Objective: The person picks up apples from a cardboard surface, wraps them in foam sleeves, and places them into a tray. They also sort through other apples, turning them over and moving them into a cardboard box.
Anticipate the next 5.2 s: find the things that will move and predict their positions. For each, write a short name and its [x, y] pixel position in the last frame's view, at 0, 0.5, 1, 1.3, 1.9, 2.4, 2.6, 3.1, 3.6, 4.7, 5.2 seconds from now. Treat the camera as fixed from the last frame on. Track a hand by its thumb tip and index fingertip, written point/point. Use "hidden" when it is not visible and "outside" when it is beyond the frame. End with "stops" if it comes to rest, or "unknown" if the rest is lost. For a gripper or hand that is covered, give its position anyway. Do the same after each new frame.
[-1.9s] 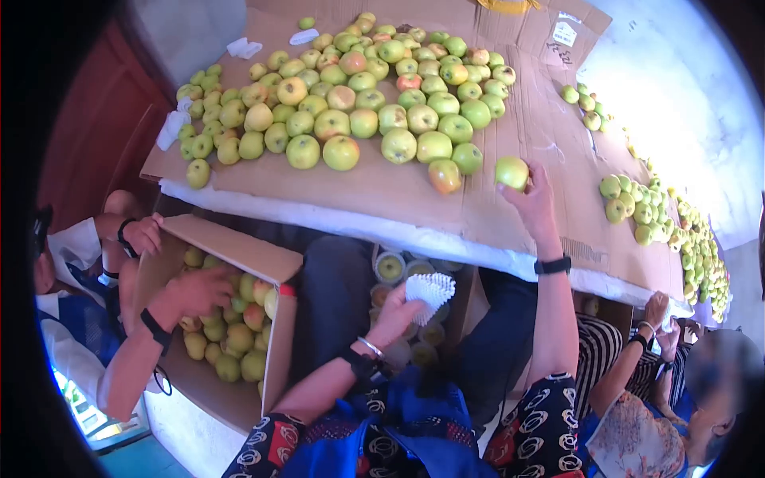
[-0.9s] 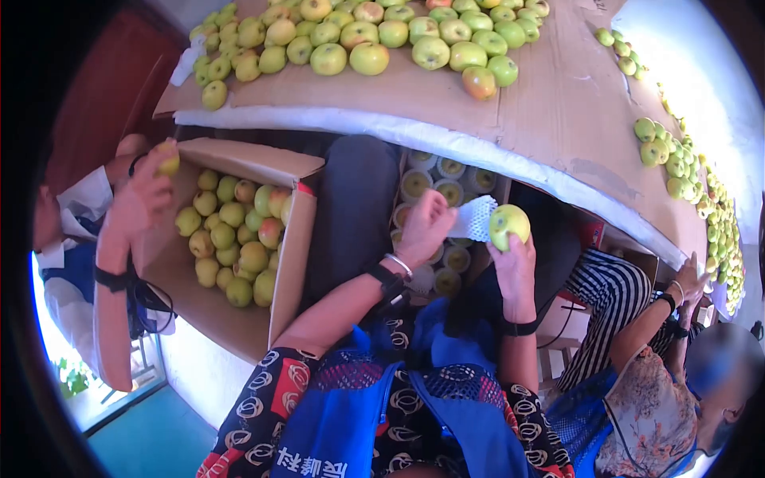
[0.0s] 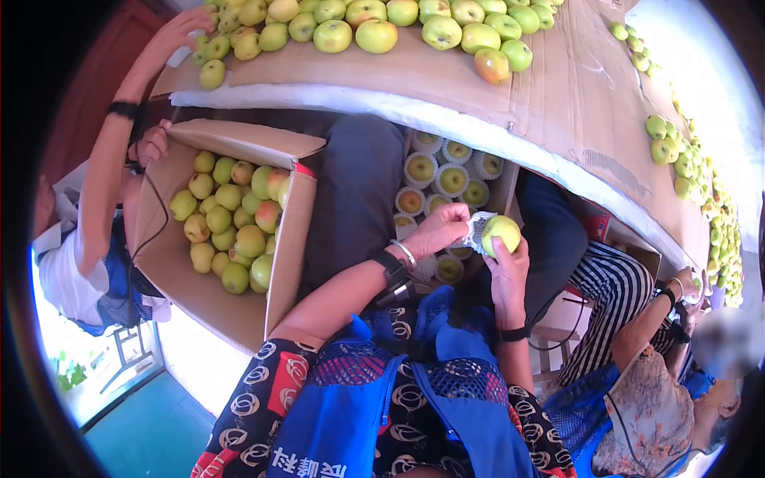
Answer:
yellow-green apple: [501, 235] [500, 231] [478, 211] [482, 209] [463, 202] [474, 204] [485, 204] [498, 205] [485, 209] [468, 207] [467, 205]
white foam net sleeve: [478, 232] [483, 222] [473, 198] [483, 193] [479, 192] [476, 189] [488, 189] [493, 190] [475, 191] [473, 213] [464, 207]
left hand: [469, 231]/[466, 231] [470, 228]/[469, 226] [480, 218]/[469, 203] [482, 217]/[480, 188] [469, 212]/[463, 182] [472, 211]/[468, 181] [469, 201]/[470, 180] [476, 210]/[478, 201] [486, 224]/[485, 220] [454, 175]/[479, 176] [444, 170]/[475, 180]
right hand: [495, 240]/[506, 229] [478, 246]/[523, 214] [473, 222]/[499, 196] [505, 211]/[510, 198] [480, 218]/[483, 213] [463, 224]/[493, 199] [469, 223]/[505, 199] [479, 216]/[516, 198] [474, 218]/[488, 194] [469, 225]/[481, 200] [489, 232]/[507, 204]

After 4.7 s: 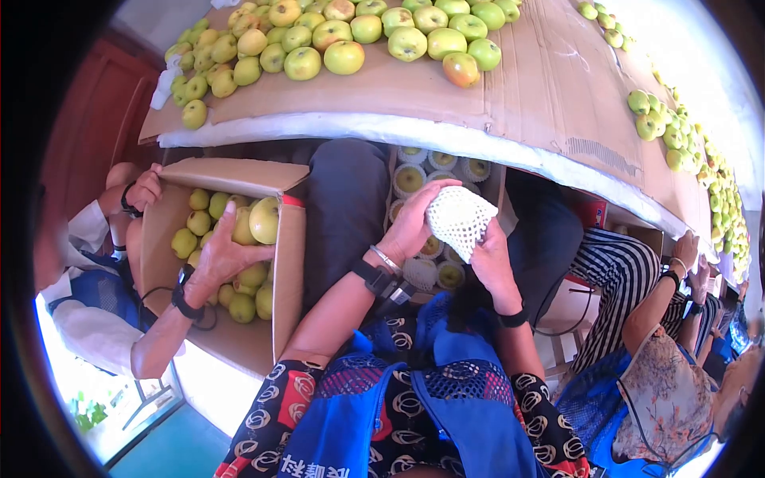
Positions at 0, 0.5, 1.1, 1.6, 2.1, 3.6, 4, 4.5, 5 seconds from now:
white foam net sleeve: [459, 220] [447, 216] [455, 219] [440, 209] [447, 210] [441, 210] [442, 213] [452, 233] [444, 218]
left hand: [434, 185]/[460, 183] [425, 182]/[457, 187] [427, 183]/[456, 184] [419, 177]/[454, 174] [415, 177]/[447, 179] [439, 203]/[445, 190] [449, 208]/[457, 201] [438, 199]/[467, 191] [423, 188]/[457, 188]
right hand: [457, 233]/[466, 205] [474, 238]/[487, 209] [459, 228]/[475, 208] [481, 218]/[490, 199] [463, 234]/[465, 223] [443, 227]/[455, 186] [447, 234]/[460, 200] [485, 208]/[481, 202] [471, 217]/[474, 193]

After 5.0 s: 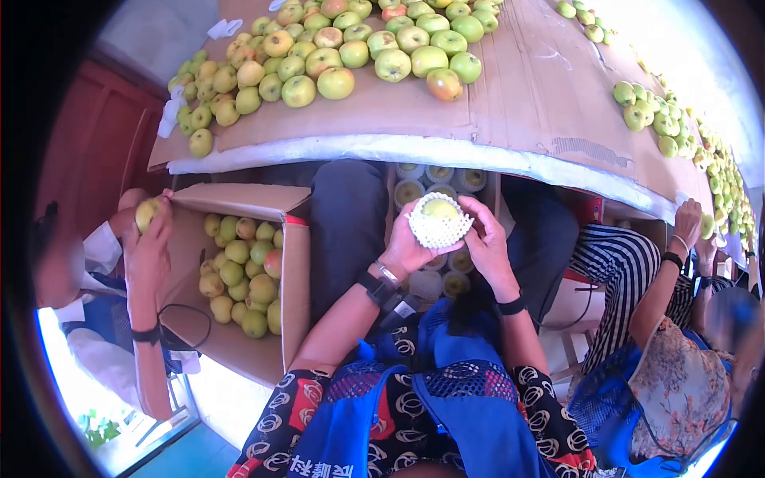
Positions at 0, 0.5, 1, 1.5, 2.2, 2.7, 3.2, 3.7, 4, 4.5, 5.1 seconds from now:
yellow-green apple: [439, 219] [427, 215] [420, 205] [535, 223] [537, 223] [430, 207] [458, 206] [475, 209] [475, 205] [462, 205] [451, 197]
white foam net sleeve: [439, 227] [428, 220] [417, 209] [531, 225] [535, 223] [430, 210] [458, 207] [475, 210] [476, 204] [463, 204] [451, 196]
left hand: [417, 200]/[448, 198] [411, 200]/[433, 203] [397, 194]/[424, 184] [417, 203]/[446, 197] [439, 214]/[445, 203] [434, 210]/[438, 192] [412, 203]/[423, 194] [419, 207]/[421, 195] [426, 210]/[424, 195] [426, 210]/[428, 197] [428, 207]/[419, 194]
right hand: [464, 224]/[465, 201] [438, 239]/[447, 222] [447, 247]/[467, 225] [427, 240]/[467, 186] [434, 242]/[458, 190] [479, 206]/[477, 188] [441, 196]/[431, 186] [459, 207]/[452, 203] [434, 220]/[431, 215] [434, 217]/[427, 213] [437, 211]/[429, 211]

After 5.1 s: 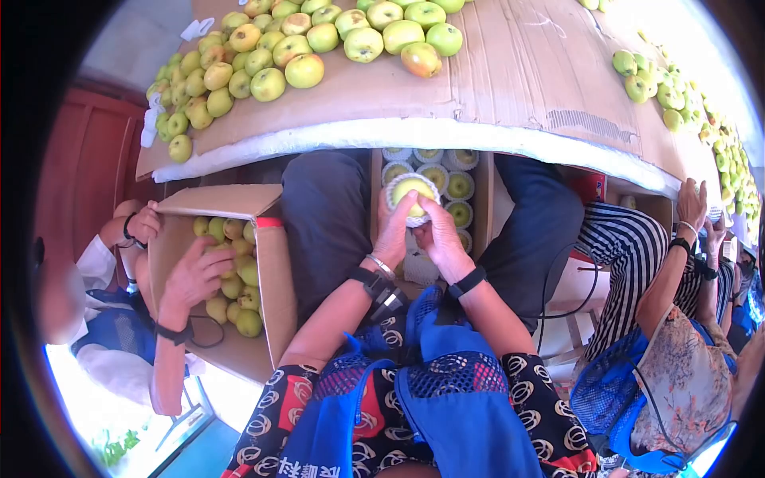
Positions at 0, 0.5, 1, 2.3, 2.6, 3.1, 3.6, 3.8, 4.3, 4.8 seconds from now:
yellow-green apple: [412, 198] [459, 194] [454, 162] [454, 173] [453, 172] [452, 171] [451, 183] [451, 183] hidden hidden
white foam net sleeve: [412, 198] [459, 194] [454, 162] [454, 173] [453, 172] [452, 171] [451, 184] [451, 184] hidden hidden
white foam net sleeve: [418, 269] [418, 269] [418, 269] [418, 269] [418, 269] [418, 269] [418, 269] [419, 247] [421, 189] [432, 200]
left hand: [412, 194]/[403, 180] [417, 199]/[412, 189] [425, 206]/[426, 193] [432, 212]/[436, 203] [430, 210]/[433, 202] [430, 210]/[433, 203] [395, 190]/[395, 180] [394, 191]/[395, 183] [405, 198]/[391, 184] [413, 211]/[400, 204]
right hand: [423, 197]/[416, 197] [467, 194]/[464, 204] [465, 179]/[464, 185] [463, 189]/[458, 194] [462, 187]/[457, 191] [462, 182]/[460, 184] [439, 221]/[441, 209] [397, 256]/[398, 241] [422, 189]/[420, 188] [427, 219]/[432, 210]

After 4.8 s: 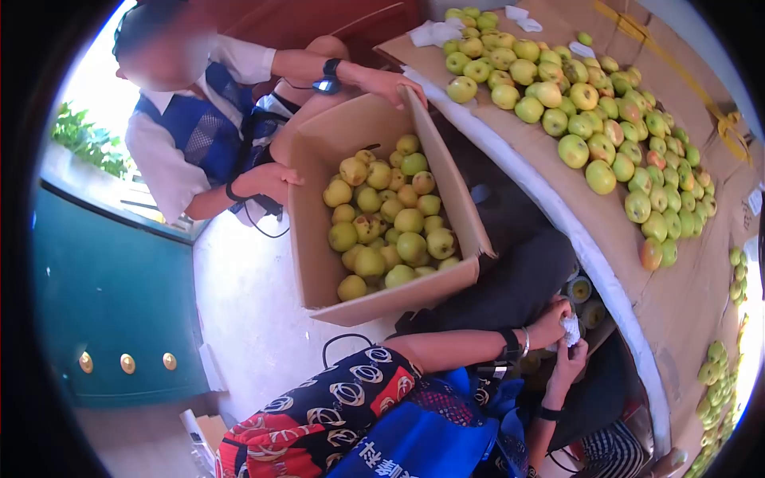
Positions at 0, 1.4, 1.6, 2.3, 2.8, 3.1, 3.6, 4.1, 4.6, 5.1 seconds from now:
white foam net sleeve: [570, 329] [577, 337] [585, 348] [581, 343] [596, 332] [587, 330] [588, 343] [579, 360] [577, 343] [584, 356]
left hand: [567, 328]/[567, 316] [575, 364]/[591, 355] [585, 331]/[586, 312] [575, 314]/[572, 317] [580, 316]/[577, 313] [582, 318]/[576, 313] [571, 366]/[587, 333] [562, 366]/[560, 364] [567, 360]/[561, 358] [577, 355]/[578, 346]
right hand: [565, 339]/[571, 337] [588, 337]/[590, 333] [581, 343]/[592, 329] [579, 346]/[584, 339] [589, 324]/[578, 310] [612, 321]/[603, 309] [588, 325]/[586, 317] [619, 346]/[599, 352] [614, 332]/[596, 330] [622, 350]/[610, 344]

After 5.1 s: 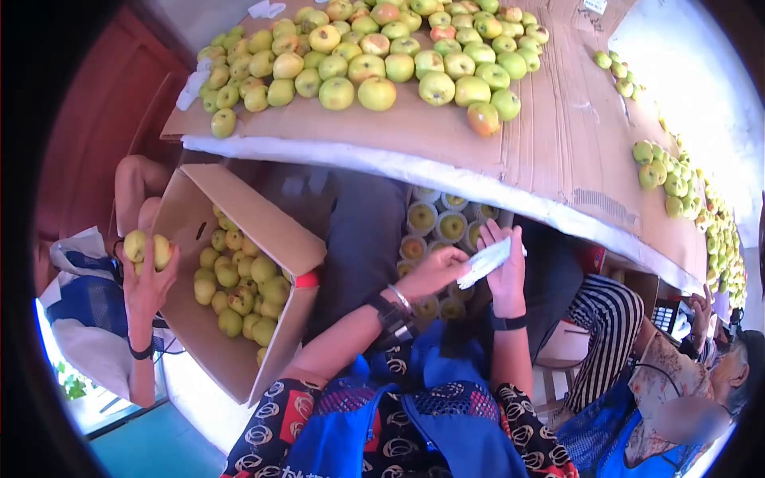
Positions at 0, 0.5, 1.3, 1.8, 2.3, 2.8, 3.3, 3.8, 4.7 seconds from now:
white foam net sleeve: [485, 262] [435, 247] [453, 246] [459, 225] [459, 235] [450, 215] [449, 206] [440, 197] [468, 215]
green apple: [504, 105] [504, 105] [504, 105] [504, 105] [504, 105] [504, 105] [506, 104] [542, 218] [459, 262]
left hand: [471, 269]/[471, 258] [446, 241]/[441, 232] [444, 230]/[438, 205] [440, 236]/[437, 223] [442, 238]/[443, 225] [432, 216]/[442, 203] [428, 215]/[435, 201] [425, 218]/[434, 203] [415, 219]/[466, 234]
right hand: [519, 230]/[502, 233] [443, 255]/[443, 246] [472, 226]/[472, 216] [485, 227]/[491, 221] [468, 251]/[474, 246] [518, 158]/[531, 140] [503, 119]/[510, 91] [558, 231]/[547, 206] [448, 285]/[466, 245]

